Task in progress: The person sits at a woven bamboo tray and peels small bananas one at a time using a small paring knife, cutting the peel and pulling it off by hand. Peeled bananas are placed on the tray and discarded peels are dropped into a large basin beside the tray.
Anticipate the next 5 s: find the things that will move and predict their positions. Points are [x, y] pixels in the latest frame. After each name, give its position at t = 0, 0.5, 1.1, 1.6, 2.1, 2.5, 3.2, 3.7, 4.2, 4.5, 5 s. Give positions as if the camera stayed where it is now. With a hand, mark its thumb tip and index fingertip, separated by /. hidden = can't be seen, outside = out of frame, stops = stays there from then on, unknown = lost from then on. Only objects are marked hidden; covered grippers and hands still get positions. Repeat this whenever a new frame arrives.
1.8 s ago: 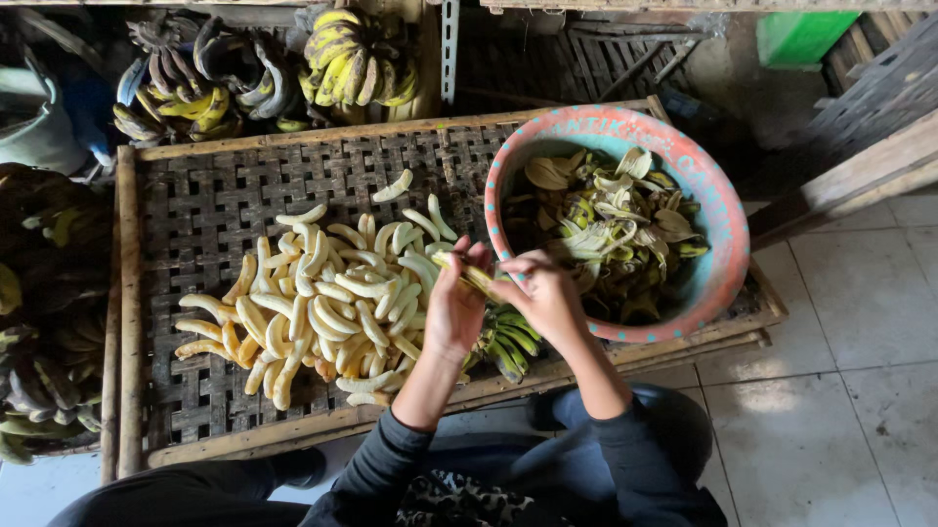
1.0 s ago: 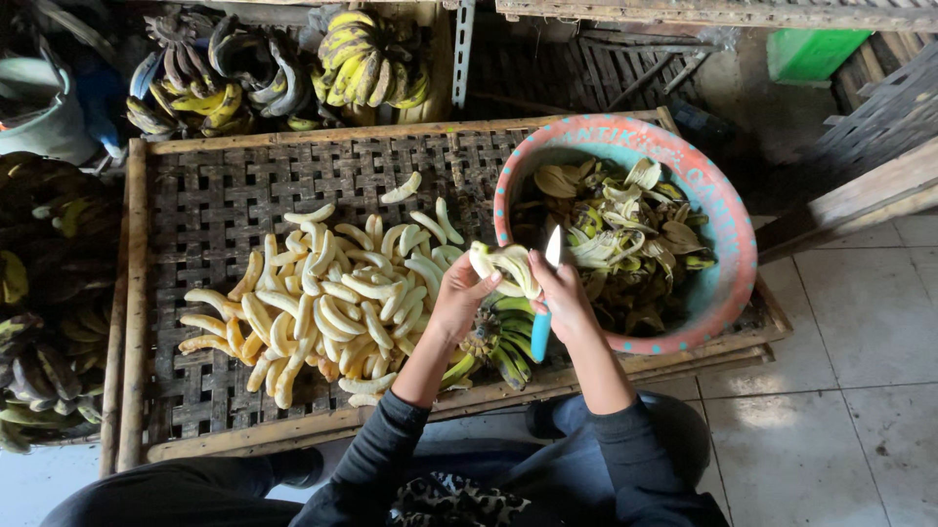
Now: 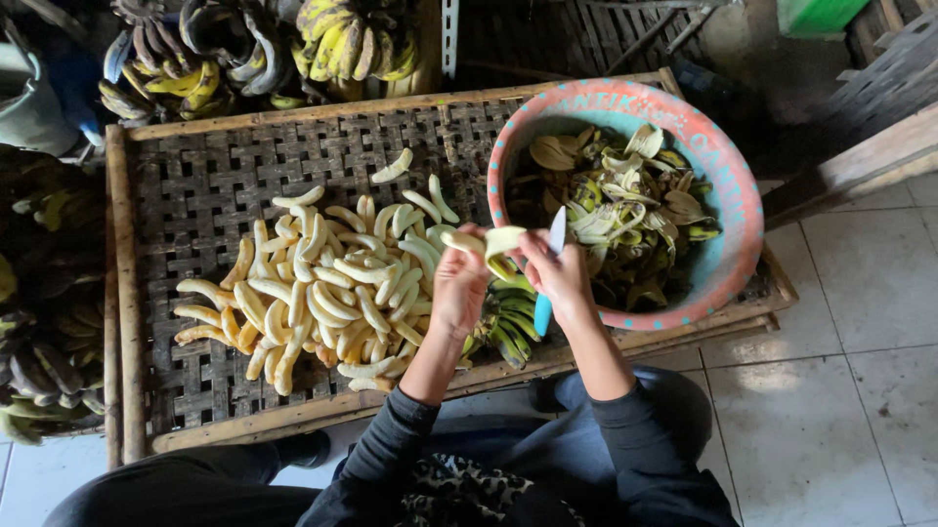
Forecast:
paring knife with blue handle: [550, 274] [669, 258] [620, 261] [554, 275] [494, 287] [519, 287] [562, 287] [550, 287] [539, 287] stops
small banana: [466, 348] [451, 351] [467, 357] [491, 272] [470, 284] [477, 271] [471, 271] [466, 260] [467, 270] [477, 272] [481, 265]
piece of banana peel: [504, 246] [642, 199] hidden hidden hidden hidden hidden hidden hidden hidden hidden
left hand: [476, 253]/[472, 228] [433, 366]/[456, 346] [489, 384]/[486, 361] [493, 292]/[485, 267] [485, 295]/[485, 250] [488, 274]/[491, 243] [500, 306]/[485, 278] [429, 246]/[410, 216] [434, 249]/[438, 222] [446, 248]/[453, 216] [495, 272]/[463, 230]
right hand: [525, 239]/[518, 249] [667, 211]/[675, 192] [617, 212]/[600, 212] [508, 279]/[520, 247] [488, 293]/[492, 262] [486, 274]/[495, 261] [549, 238]/[545, 273] [550, 246]/[569, 212] [494, 287]/[498, 269] [509, 261]/[503, 256] [519, 253]/[509, 260]

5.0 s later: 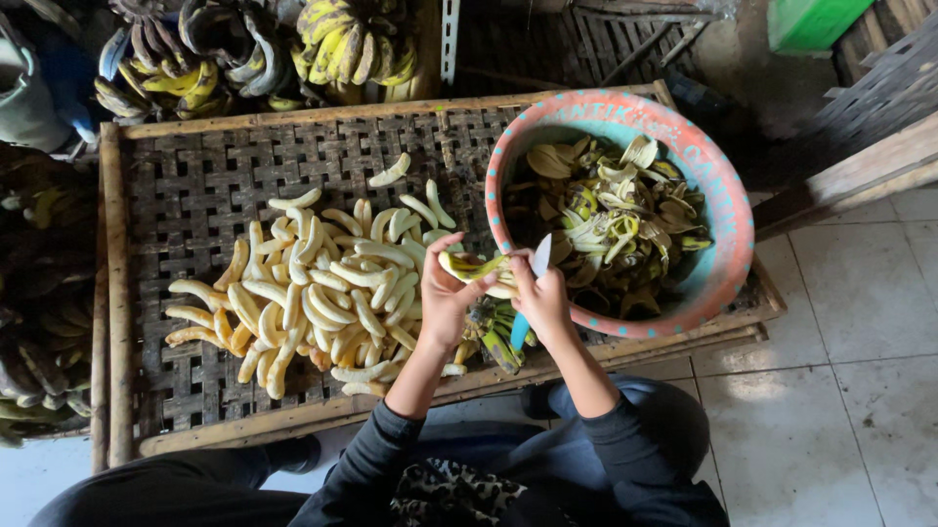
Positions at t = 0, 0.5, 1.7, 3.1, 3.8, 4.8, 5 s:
paring knife with blue handle: [531, 290] [543, 283] [546, 250] hidden [614, 284] [548, 309] [552, 303]
small banana: hidden hidden hidden [474, 286] [490, 296] [497, 296] [495, 313]
left hand: [490, 278]/[459, 236] [487, 289]/[474, 245] [474, 343]/[486, 334] [474, 273]/[485, 275] [506, 298]/[494, 280] [500, 298]/[495, 284] [506, 315]/[498, 301]
right hand: [514, 260]/[503, 267] [525, 252]/[514, 260] [533, 249]/[543, 224] [485, 306]/[488, 285] [578, 269]/[580, 265] [515, 290]/[509, 289] [530, 270]/[524, 273]

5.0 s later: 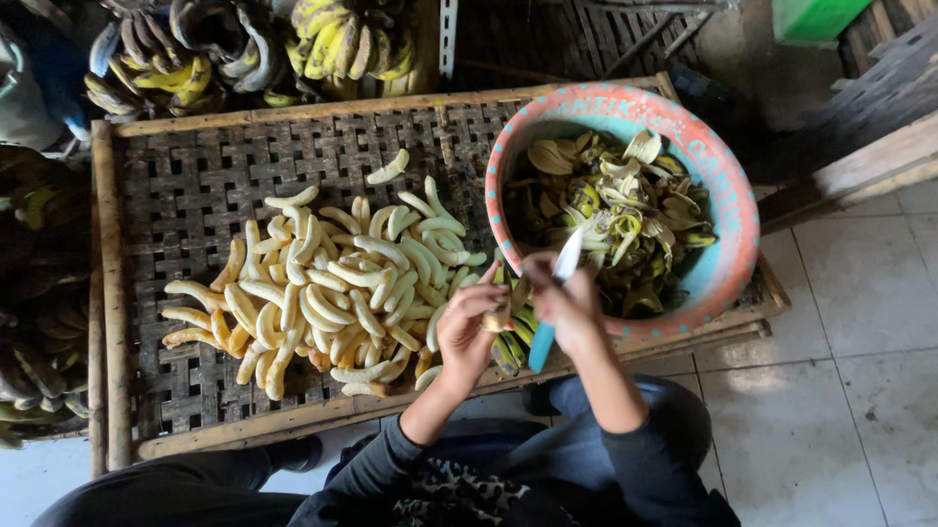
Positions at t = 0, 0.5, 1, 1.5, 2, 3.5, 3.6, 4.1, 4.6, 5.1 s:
paring knife with blue handle: [554, 300] [638, 257] [550, 275] [541, 294] hidden hidden hidden hidden hidden [577, 289]
small banana: [497, 312] [476, 276] [493, 266] [494, 281] [491, 307] hidden hidden hidden hidden hidden
small banana: hidden hidden hidden hidden hidden [479, 275] [483, 280] [483, 291] [473, 267] [411, 295]
left hand: [508, 314]/[499, 299] [459, 280]/[474, 262] [479, 263]/[494, 247] [500, 292]/[500, 254] [504, 298]/[491, 267] [492, 293]/[469, 264] [494, 301]/[476, 266] [490, 311]/[475, 292] [474, 285]/[471, 267] [431, 309]/[425, 270]
right hand: [532, 267]/[525, 270] [628, 215]/[623, 212] [529, 264]/[526, 267] [518, 277]/[513, 279] [535, 256]/[529, 270] [495, 298]/[503, 263] [498, 298]/[500, 264] [490, 302]/[496, 274] [477, 262]/[492, 263] [574, 234]/[561, 280]

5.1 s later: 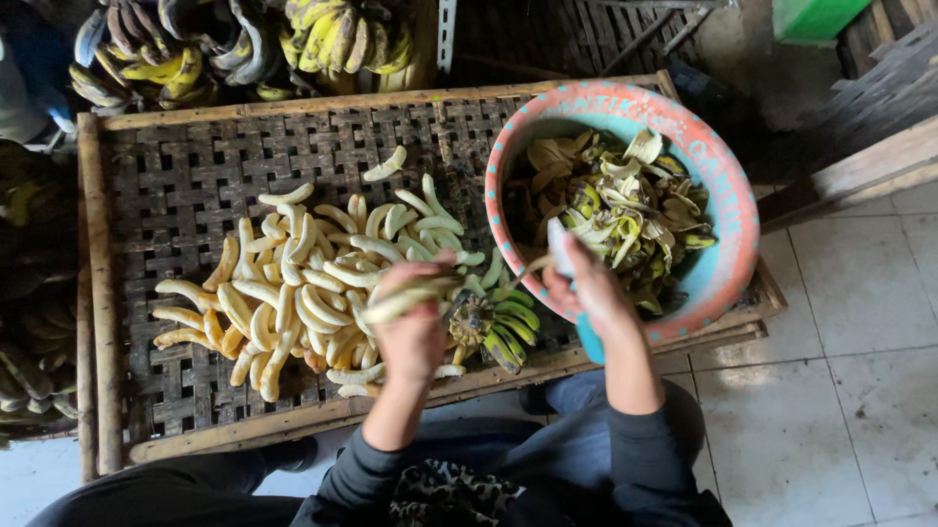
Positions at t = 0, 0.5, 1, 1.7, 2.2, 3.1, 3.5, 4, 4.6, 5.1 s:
paring knife with blue handle: [575, 290] [535, 286] [521, 288] [532, 298] [543, 297] [595, 259] [522, 338] [569, 319] [587, 295] [600, 277]
small banana: [409, 297] [475, 278] [478, 283] [491, 283] [497, 290] hidden hidden hidden hidden hidden
small banana: hidden hidden hidden hidden hidden hidden [457, 294] [473, 271] [478, 281] [399, 290]
left hand: [430, 311]/[423, 272] [494, 293]/[484, 268] [495, 296]/[472, 264] [472, 256]/[499, 254] [499, 292]/[495, 274] [506, 310]/[502, 287] [475, 284]/[475, 276] [484, 288]/[466, 262] [474, 291]/[478, 263] [406, 297]/[382, 277]
right hand: [572, 234]/[559, 280] [492, 286]/[499, 266] [492, 272]/[494, 269] [511, 261]/[503, 269] [521, 265]/[516, 272] [566, 246]/[568, 240] [498, 338]/[505, 307] [486, 295]/[492, 257] [485, 285]/[493, 276] [612, 221]/[589, 239]

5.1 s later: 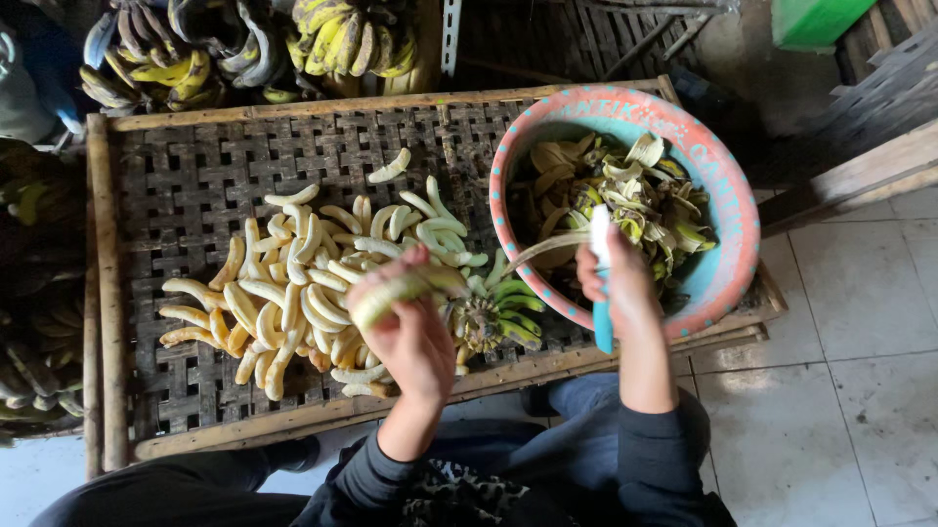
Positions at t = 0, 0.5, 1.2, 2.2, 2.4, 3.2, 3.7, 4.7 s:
paring knife with blue handle: [601, 278] [522, 285] [536, 306] [609, 278] [592, 253] hidden hidden hidden
small banana: [403, 290] [464, 265] [489, 277] hidden hidden hidden hidden hidden
left hand: [410, 297]/[386, 276] [453, 268]/[463, 252] [501, 279]/[479, 243] [519, 304]/[508, 283] [510, 299]/[516, 282] [483, 282]/[487, 272] [489, 286]/[486, 277] [476, 295]/[485, 269]
right hand: [613, 223]/[590, 241] [491, 282]/[497, 274] [519, 274]/[515, 285] [586, 242]/[596, 240] [566, 246]/[577, 240] [501, 287]/[513, 270] [485, 299]/[506, 259] [491, 290]/[499, 285]

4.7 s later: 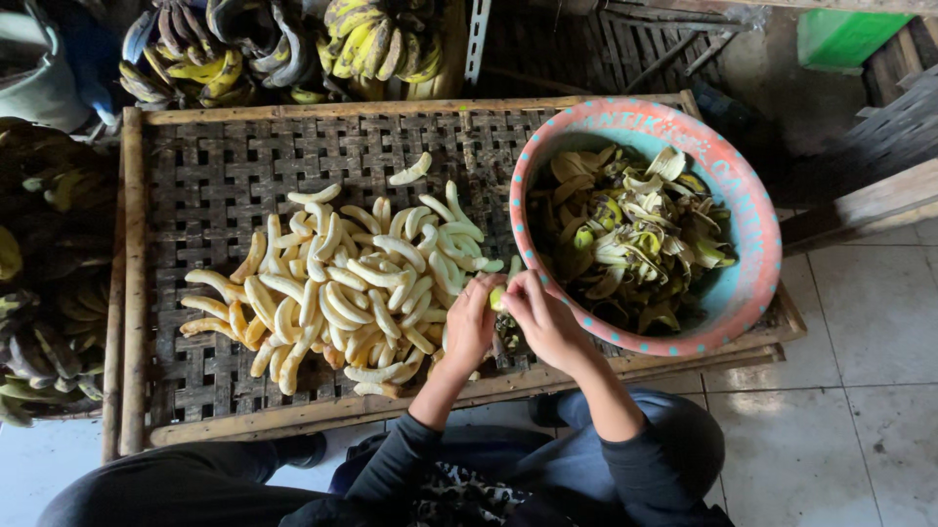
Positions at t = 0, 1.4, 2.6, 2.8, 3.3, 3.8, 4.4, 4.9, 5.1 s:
paring knife with blue handle: hidden hidden [622, 281] [595, 268] [489, 305] [567, 325] hidden hidden hidden
bunch of small green bananas: [506, 332] [506, 332] [522, 318] [517, 316] [497, 293] [493, 328] stops
small banana: [497, 297] [490, 280] hidden hidden hidden hidden hidden hidden hidden
small banana: hidden hidden hidden hidden [443, 289] [486, 281] [486, 298] [478, 296] [472, 312]
left hand: [489, 301]/[499, 276] [497, 275]/[490, 258] [537, 314]/[526, 280] [518, 311]/[508, 292] [452, 288]/[451, 272] [485, 302]/[478, 283] [490, 316]/[491, 310] [480, 312]/[469, 276] [467, 308]/[476, 284]
right hand: [505, 297]/[513, 292] [521, 269]/[518, 275] [597, 241]/[615, 244] [562, 258]/[574, 260] [474, 324]/[489, 288] [488, 291]/[497, 261] [492, 290]/[503, 270] [489, 295]/[500, 293] [482, 295]/[482, 302]

